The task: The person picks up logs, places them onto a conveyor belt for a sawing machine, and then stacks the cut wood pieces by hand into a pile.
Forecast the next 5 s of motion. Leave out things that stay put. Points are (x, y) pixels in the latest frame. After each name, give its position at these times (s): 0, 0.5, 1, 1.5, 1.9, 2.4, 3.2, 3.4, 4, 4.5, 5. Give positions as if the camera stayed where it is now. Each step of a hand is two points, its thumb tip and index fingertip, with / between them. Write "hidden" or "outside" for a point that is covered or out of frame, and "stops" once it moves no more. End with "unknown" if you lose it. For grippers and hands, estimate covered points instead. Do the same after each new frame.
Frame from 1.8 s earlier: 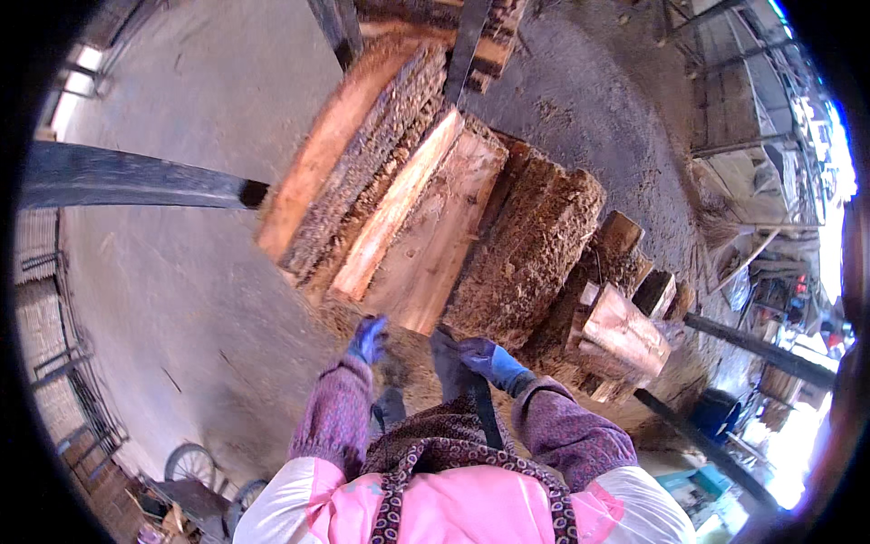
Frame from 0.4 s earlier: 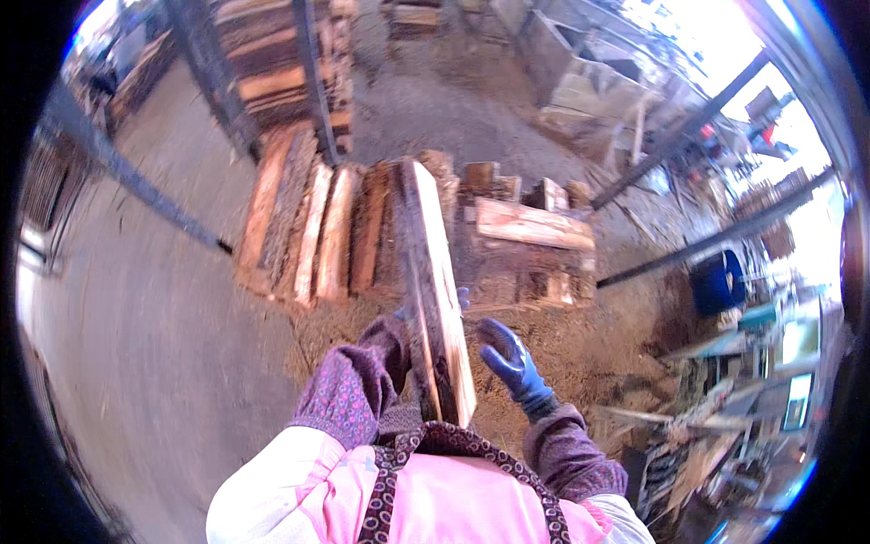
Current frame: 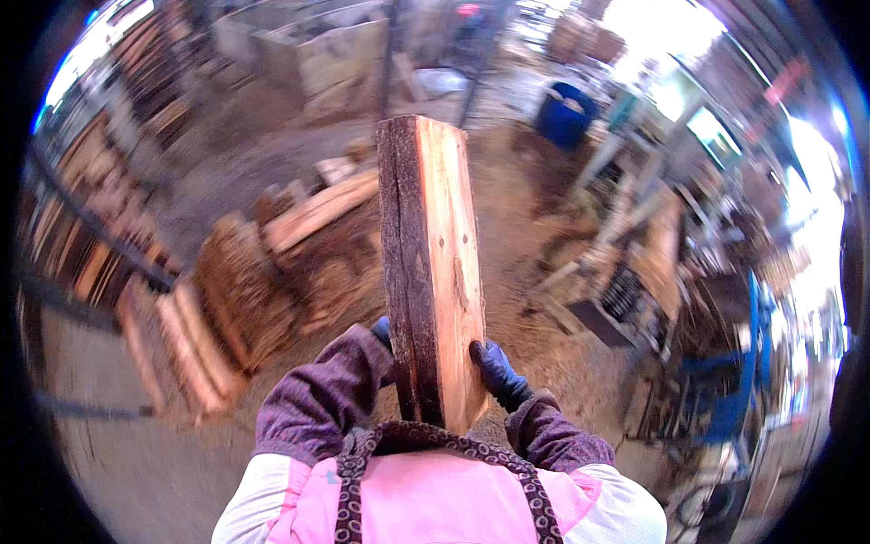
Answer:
bundle of pale wood slabs with dark bark: (432, 272) (673, 252) (661, 236) hidden hidden hidden hidden hidden hidden hidden hidden
bundle of brown bark-edged slabs: (207, 337) (207, 337) (207, 337) (207, 337) (207, 337) (210, 327) (148, 349) (150, 348) (186, 351) (241, 313) (575, 276)
left hand: (450, 311)/(465, 295) (493, 268)/(500, 272) (295, 390)/(310, 388) (245, 415)/(259, 420) (243, 403)/(254, 408) (246, 374)/(256, 373) (147, 368)/(150, 376) (156, 367)/(153, 383) (189, 376)/(203, 362) (227, 330)/(241, 323) (452, 308)/(457, 290)
right hand: (470, 348)/(464, 344) (688, 290)/(675, 290) (628, 245)/(637, 237) (343, 345)/(346, 334) (271, 352)/(270, 352) (236, 326)/(246, 334) (163, 359)/(169, 357) (158, 363)/(167, 356) (213, 358)/(221, 352) (259, 331)/(266, 297) (587, 319)/(572, 310)

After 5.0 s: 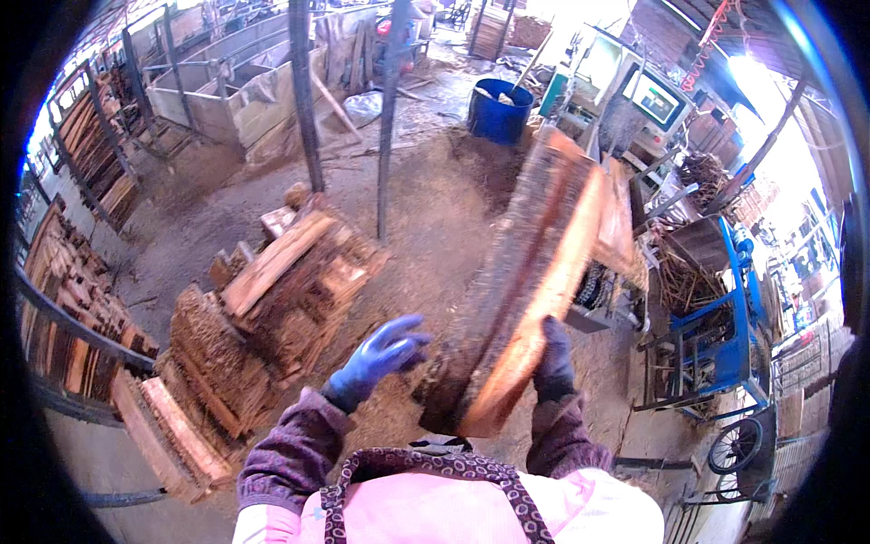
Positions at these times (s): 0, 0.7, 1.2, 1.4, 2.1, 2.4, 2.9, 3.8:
bundle of brown bark-edged slabs: (521, 283) (599, 215) hidden hidden hidden hidden hidden hidden
wide sawdust-covered wood slabs: (220, 347) (220, 347) (220, 347) (220, 347) (216, 350) (204, 344) (231, 339) (625, 219)
left hand: (404, 343)/(409, 322) (364, 428)/(367, 432) (300, 476)/(308, 476) (284, 461)/(295, 460) (202, 383)/(213, 385) (169, 344)/(184, 345) (221, 397)/(220, 381) (448, 309)/(441, 297)
right hand: (547, 320)/(532, 312) (600, 198)/(606, 189) (349, 355)/(347, 343) (288, 355)/(292, 355) (250, 368)/(256, 376) (221, 328)/(217, 328) (263, 382)/(259, 348) (662, 216)/(647, 212)

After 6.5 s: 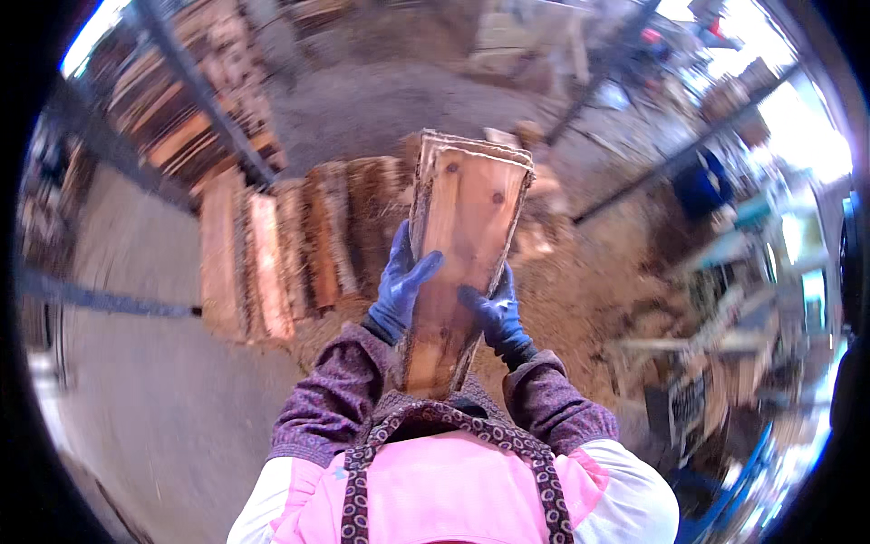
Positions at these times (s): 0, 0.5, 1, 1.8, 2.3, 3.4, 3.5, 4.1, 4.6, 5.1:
bundle of knotty wood slabs: (458, 258) (709, 407) (775, 367) hidden hidden hidden hidden hidden hidden hidden
bundle of reddish bark-edged slabs: (223, 256) (223, 256) (223, 256) (223, 256) (223, 256) (241, 249) (234, 242) (290, 269) (466, 291) (757, 389)
left hand: (436, 258)/(414, 223) (520, 310)/(522, 300) (559, 333)/(554, 325) (314, 377)/(314, 375) (248, 334)/(243, 333) (238, 274)/(254, 271) (238, 271)/(260, 265) (288, 280)/(279, 265) (395, 251)/(424, 243) (744, 379)/(745, 356)
right hand: (464, 290)/(491, 255) (716, 431)/(718, 418) (776, 373)/(780, 371) (490, 334)/(494, 318) (352, 302)/(355, 301) (283, 286)/(292, 283) (262, 282)/(272, 273) (342, 286)/(327, 296) (514, 327)/(513, 294) (697, 419)/(697, 404)

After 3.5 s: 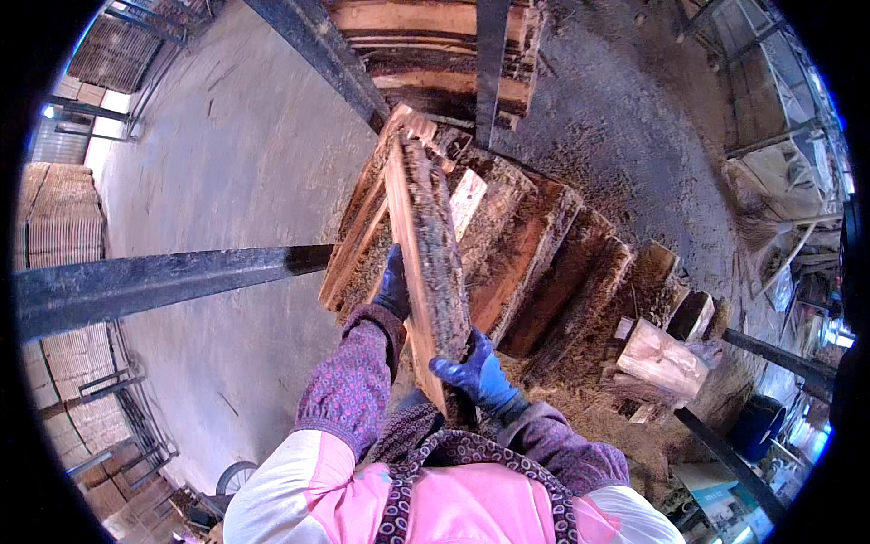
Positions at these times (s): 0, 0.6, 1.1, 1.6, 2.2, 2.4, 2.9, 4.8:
bundle of reddish bark-edged slabs: (428, 265) (493, 366) (595, 490) outside outside outside outside hidden
narrow bark-edged wood slab: (466, 204) (466, 204) (466, 204) (466, 204) (466, 204) (466, 204) (466, 204) (448, 262)
left hand: (395, 245)/(424, 248) (465, 364)/(466, 330) (589, 470)/(607, 456) outside outside outside outside (399, 342)/(395, 333)
right hand: (438, 361)/(449, 327) (515, 419)/(490, 401) (582, 535)/(604, 507) outside outside outside outside (434, 297)/(438, 292)

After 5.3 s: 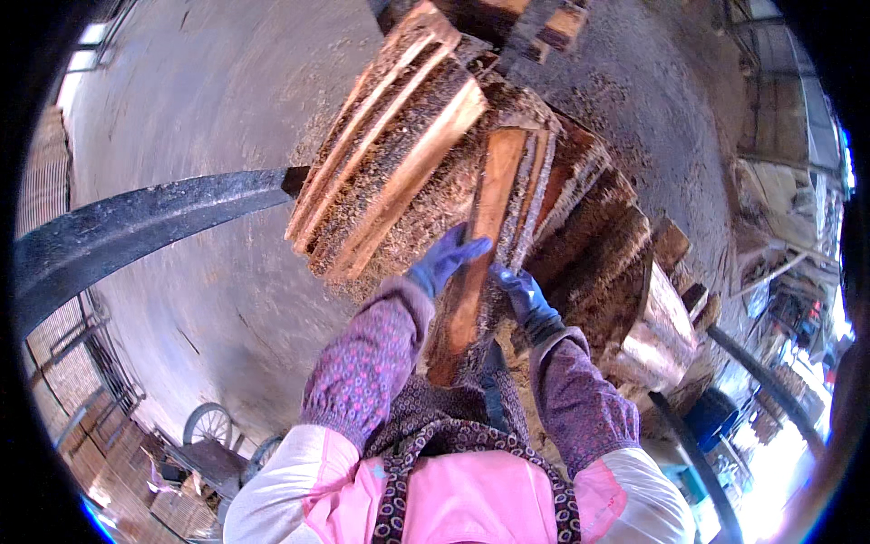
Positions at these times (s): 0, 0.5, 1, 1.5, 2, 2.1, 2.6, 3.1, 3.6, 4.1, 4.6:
narrow bark-edged wood slab: (478, 245) (550, 361) (636, 363) (641, 389) stops
orange bark-edged wood slab: (517, 245) (605, 430) outside outside outside hidden hidden hidden hidden hidden hidden
bundle of orange bark-edged slabs: (401, 177) (401, 177) (401, 177) (401, 177) (401, 177) (401, 177) (401, 177) (420, 229) (459, 211) (493, 242) (483, 233)
left hand: (482, 251)/(477, 234) (547, 392)/(560, 362) (634, 420)/(639, 397) (583, 442)/(579, 436) (522, 397)/(516, 395) (466, 405)/(461, 402) (332, 303)/(336, 293) (367, 284)/(366, 270) (430, 268)/(409, 233) (489, 297)/(462, 242) (454, 212)/(442, 198)
right hand: (496, 271)/(489, 265) (523, 446)/(554, 406) outside/(572, 543) outside (624, 524)/(633, 522) (589, 495)/(604, 488) (486, 460)/(496, 440) (450, 287)/(447, 277) (448, 252)/(454, 246) (522, 260)/(504, 260) (472, 283)/(480, 240)

